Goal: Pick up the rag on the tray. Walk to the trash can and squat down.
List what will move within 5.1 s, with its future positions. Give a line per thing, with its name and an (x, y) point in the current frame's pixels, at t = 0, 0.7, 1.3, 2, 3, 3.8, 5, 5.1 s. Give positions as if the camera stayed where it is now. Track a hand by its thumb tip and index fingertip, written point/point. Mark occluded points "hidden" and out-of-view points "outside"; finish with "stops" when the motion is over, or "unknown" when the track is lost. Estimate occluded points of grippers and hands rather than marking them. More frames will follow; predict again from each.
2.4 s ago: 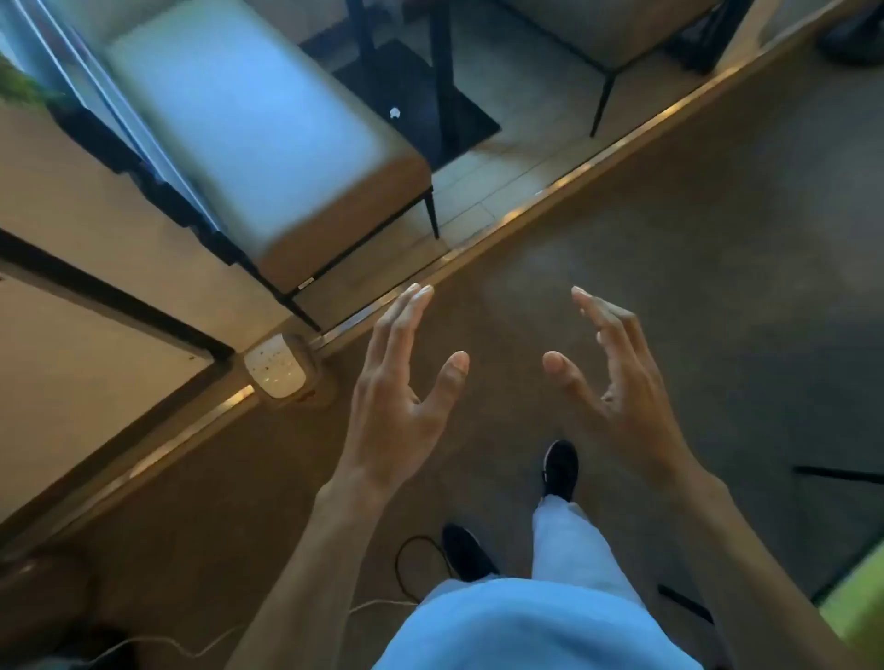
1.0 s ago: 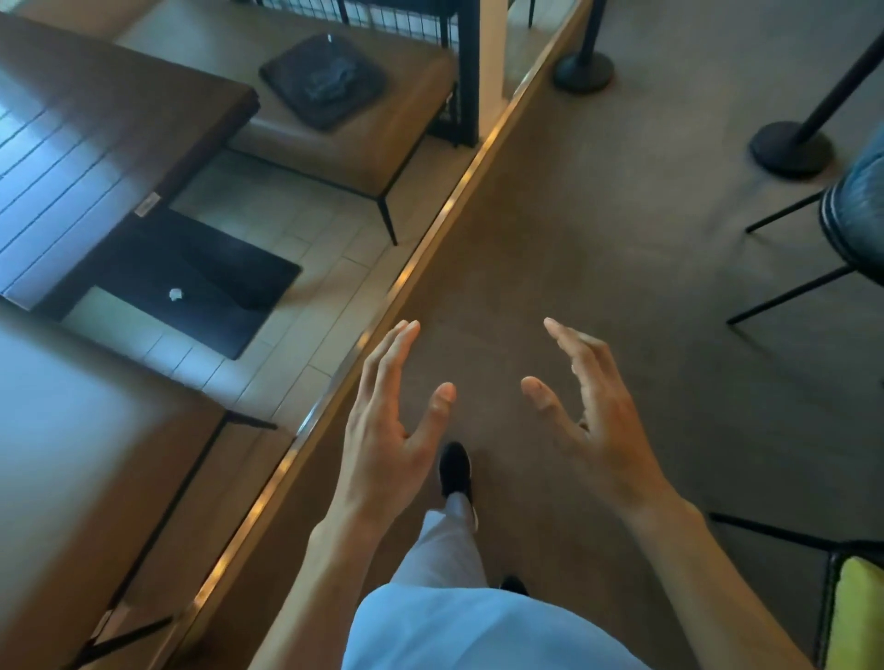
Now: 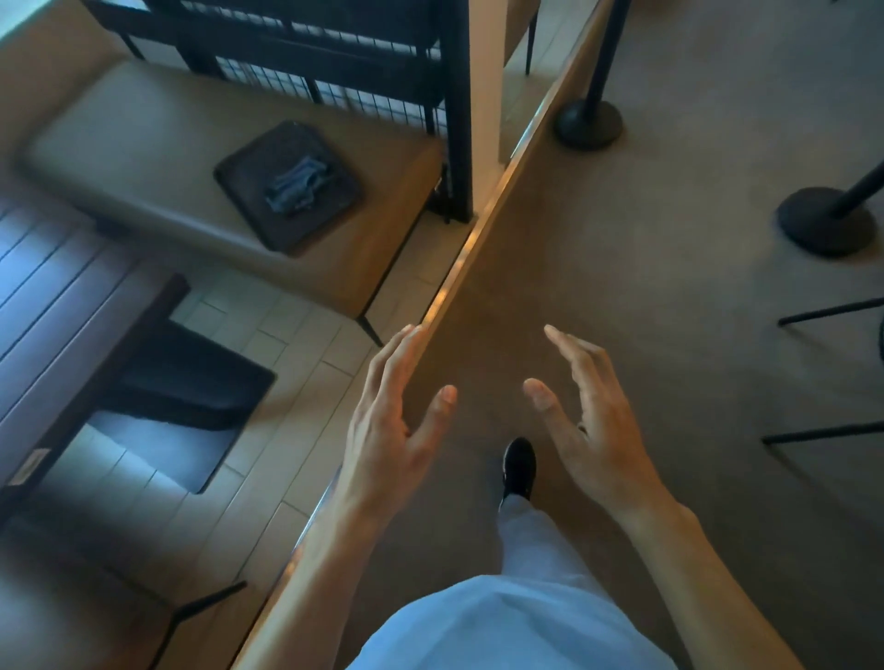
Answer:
blue cloth rag: (298, 185) (298, 185) (298, 185) (298, 185) (298, 185) (304, 187) (287, 32) (292, 20)
left hand: (449, 386)/(422, 322) (437, 158)/(408, 122) (357, 91)/(330, 69) (322, 89)/(290, 83) (266, 153)/(247, 154) (279, 180)/(273, 187) (242, 28)/(241, 39) (241, 14)/(238, 24)
right hand: (530, 383)/(544, 328) (497, 139)/(500, 116) (406, 64)/(403, 53) (341, 44)/(330, 42) (283, 136)/(282, 138) (305, 169)/(301, 172) outside/(277, 3) outside

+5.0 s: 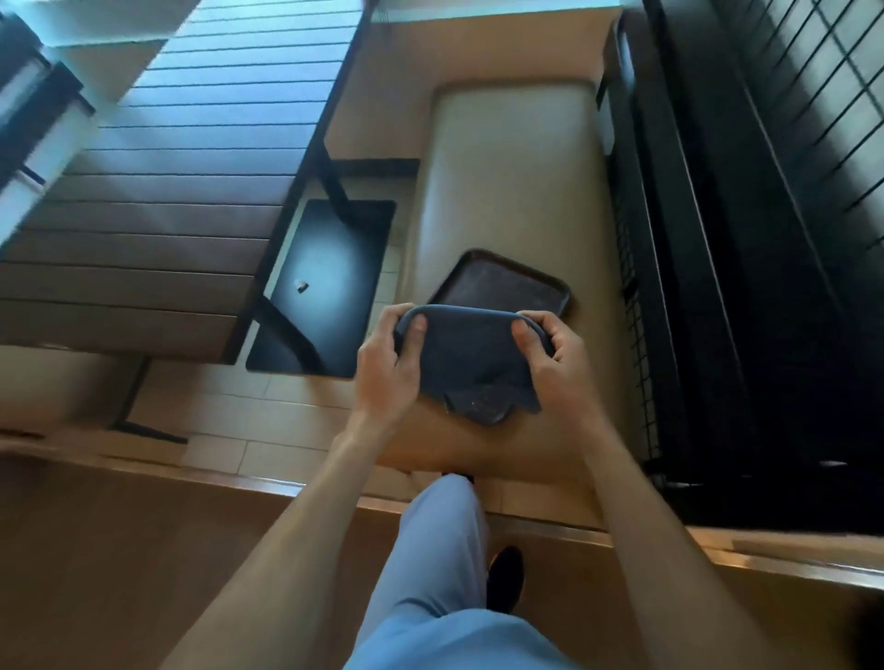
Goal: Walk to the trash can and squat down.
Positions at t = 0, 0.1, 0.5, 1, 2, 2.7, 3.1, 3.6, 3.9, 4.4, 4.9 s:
blue cloth rag: (472, 355) (464, 371) (396, 428) (199, 528) outside outside outside outside outside outside outside
left hand: (418, 317)/(422, 313) (404, 325)/(408, 318) (320, 389)/(331, 383) (98, 517)/(125, 515) outside outside outside outside outside outside outside
right hand: (518, 325)/(508, 320) (510, 326)/(498, 324) (436, 370)/(428, 365) (223, 469)/(218, 467) outside outside outside outside outside outside outside

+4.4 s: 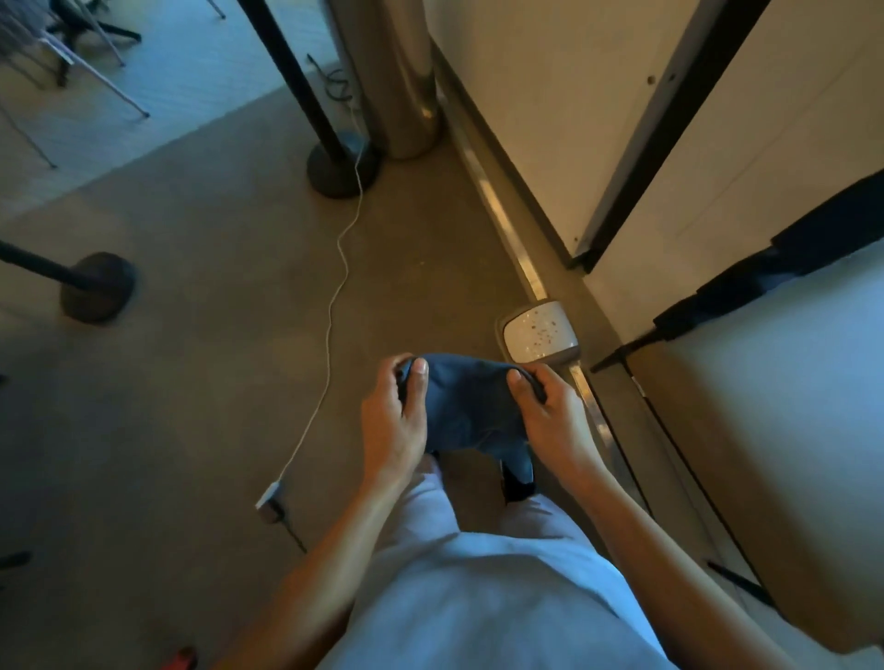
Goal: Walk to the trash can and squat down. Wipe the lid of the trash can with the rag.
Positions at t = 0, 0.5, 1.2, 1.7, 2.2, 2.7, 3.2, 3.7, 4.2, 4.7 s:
blue cloth rag: (471, 402) (440, 319) (413, 401) (408, 324) (437, 303) (478, 322) (495, 334) (500, 329) (513, 320) (518, 327)
left hand: (419, 364)/(419, 361) (421, 274)/(429, 273) (407, 362)/(418, 358) (408, 296)/(420, 289) (434, 274)/(446, 271) (484, 293)/(493, 288) (502, 308)/(509, 302) (511, 307)/(518, 299) (529, 302)/(539, 296) (531, 309)/(542, 299)
right hand: (515, 373)/(508, 377) (480, 315)/(480, 311) (451, 410)/(456, 401) (431, 335)/(439, 331) (445, 323)/(456, 322) (482, 341)/(487, 339) (495, 347)/(500, 344) (496, 338)/(499, 337) (498, 329)/(507, 327) (562, 347)/(568, 344)

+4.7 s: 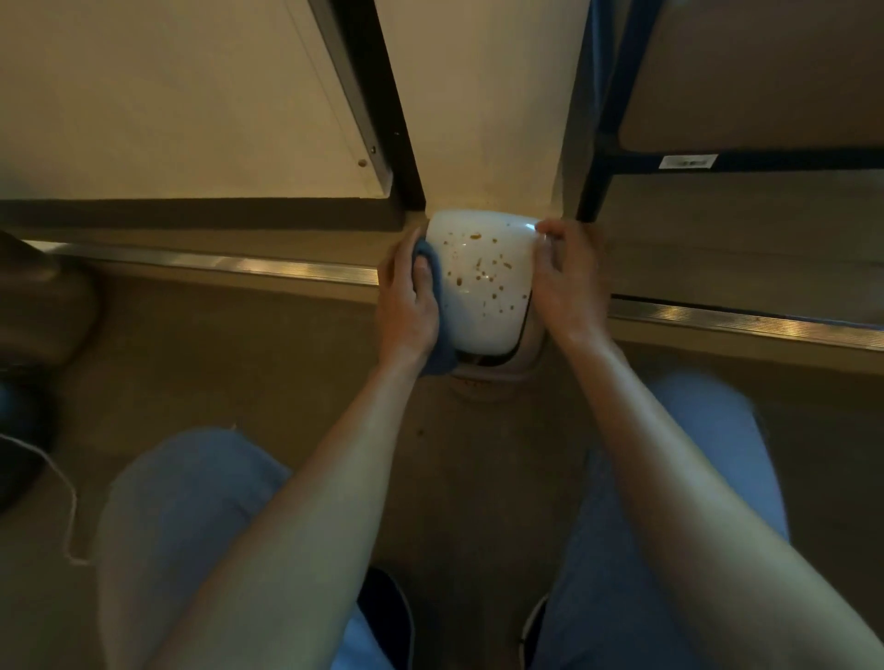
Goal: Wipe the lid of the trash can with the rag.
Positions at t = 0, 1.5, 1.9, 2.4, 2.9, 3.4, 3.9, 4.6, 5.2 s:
blue cloth rag: (438, 311) (430, 281) (437, 285) (440, 282) (432, 288) (441, 277) (426, 288) (430, 273) (437, 277)
left hand: (421, 259)/(415, 230) (429, 284)/(415, 249) (435, 242)/(434, 218) (439, 254)/(429, 223) (437, 277)/(426, 241) (450, 223)/(452, 206) (447, 304)/(432, 266) (443, 277)/(428, 244) (444, 242)/(443, 214)
right hand: (538, 236)/(534, 227) (517, 229)/(506, 222) (514, 231)/(503, 223) (516, 229)/(506, 223) (513, 230)/(504, 223) stops

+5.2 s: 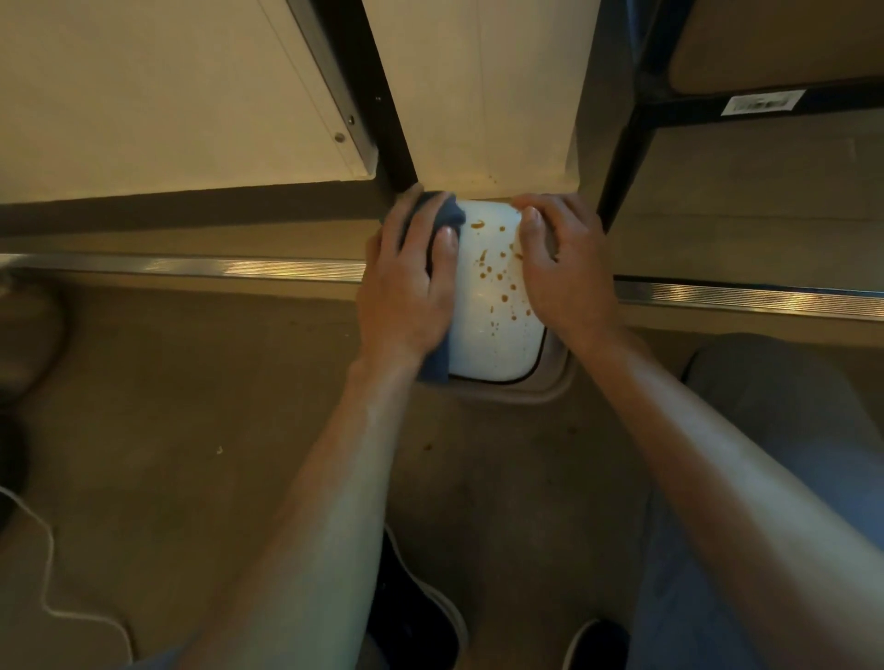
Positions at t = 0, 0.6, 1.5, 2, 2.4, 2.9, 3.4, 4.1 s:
blue cloth rag: (439, 276) (429, 317) (432, 260) (436, 270) (430, 267) (436, 273) (439, 273) (417, 263)
left hand: (445, 231)/(441, 195) (411, 265)/(399, 239) (491, 183)/(489, 215) (495, 183)/(494, 210) (475, 180)/(474, 215) (502, 182)/(495, 214) (499, 182)/(497, 204) (462, 180)/(462, 214)
right hand: (529, 213)/(516, 206) (519, 215)/(508, 208) (525, 210)/(511, 202) (525, 211)/(510, 205) (526, 214)/(512, 204) (529, 212)/(513, 203) (530, 209)/(526, 183) (527, 212)/(515, 205)

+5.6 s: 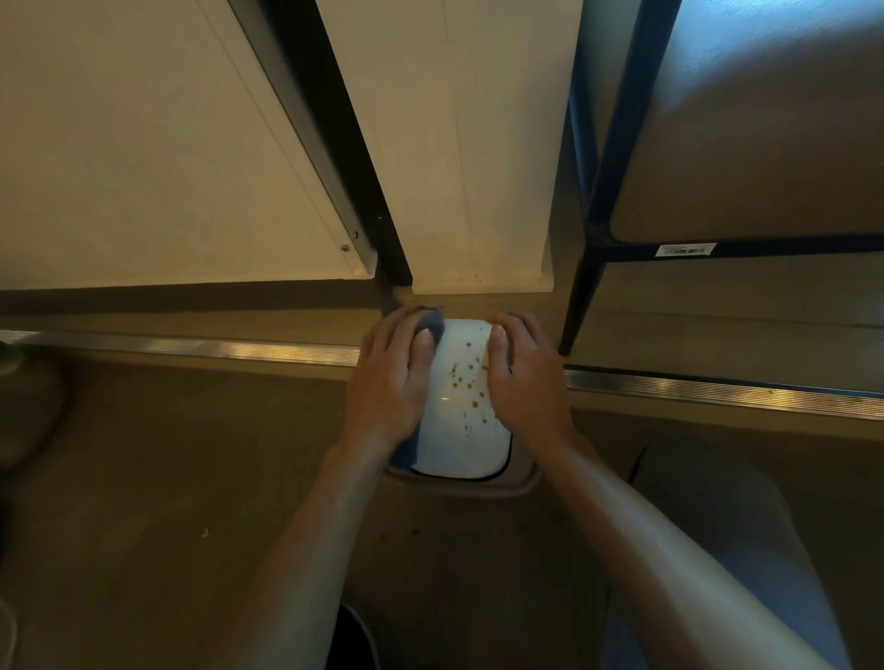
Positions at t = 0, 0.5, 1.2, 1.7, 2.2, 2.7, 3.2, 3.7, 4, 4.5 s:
blue cloth rag: (418, 387) (391, 384) (403, 406) (404, 387) (405, 423) (401, 426) (401, 416) (404, 470) (400, 465) (396, 462)
left hand: (423, 331)/(426, 306) (408, 303)/(423, 313) (389, 327)/(406, 332) (413, 294)/(422, 307) (402, 389)/(388, 351) (405, 413)/(373, 381) (385, 314)/(399, 317) (380, 433)/(370, 405) (367, 427)/(374, 403) (396, 459)/(377, 434)

